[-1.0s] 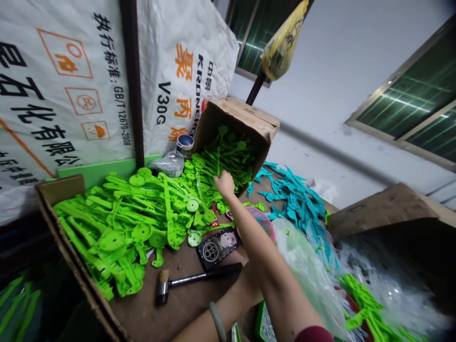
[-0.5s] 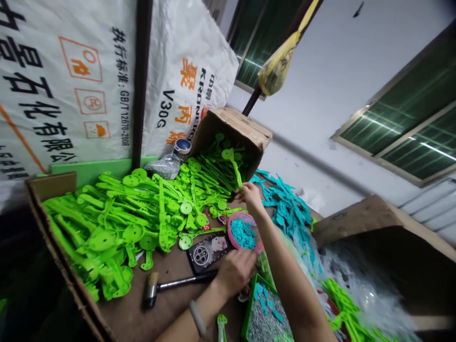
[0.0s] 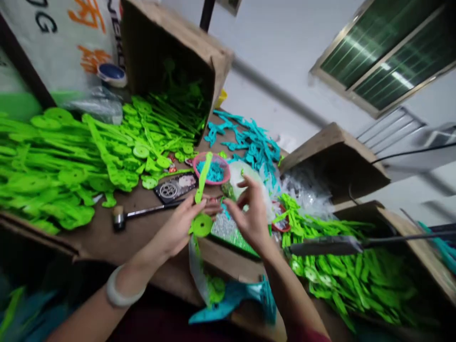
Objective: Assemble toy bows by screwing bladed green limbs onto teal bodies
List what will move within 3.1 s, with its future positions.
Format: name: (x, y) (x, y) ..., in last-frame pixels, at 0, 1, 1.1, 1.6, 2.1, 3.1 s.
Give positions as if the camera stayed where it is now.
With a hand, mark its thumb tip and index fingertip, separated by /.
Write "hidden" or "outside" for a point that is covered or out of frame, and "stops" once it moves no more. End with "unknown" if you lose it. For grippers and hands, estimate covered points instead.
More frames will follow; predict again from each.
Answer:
green plastic bow limb half: (202, 194) (199, 265) (199, 265) (197, 262) (199, 255) (204, 264)
left hand: (211, 203)/(214, 200) (198, 295)/(206, 301) (199, 296)/(205, 304) (206, 323)/(220, 296) (210, 314)/(220, 297) (209, 324)/(218, 305)
right hand: (224, 203)/(232, 180) (212, 312)/(212, 281) (213, 312)/(212, 281) (216, 311)/(214, 279) (226, 247)/(222, 275) (286, 245)/(270, 254)

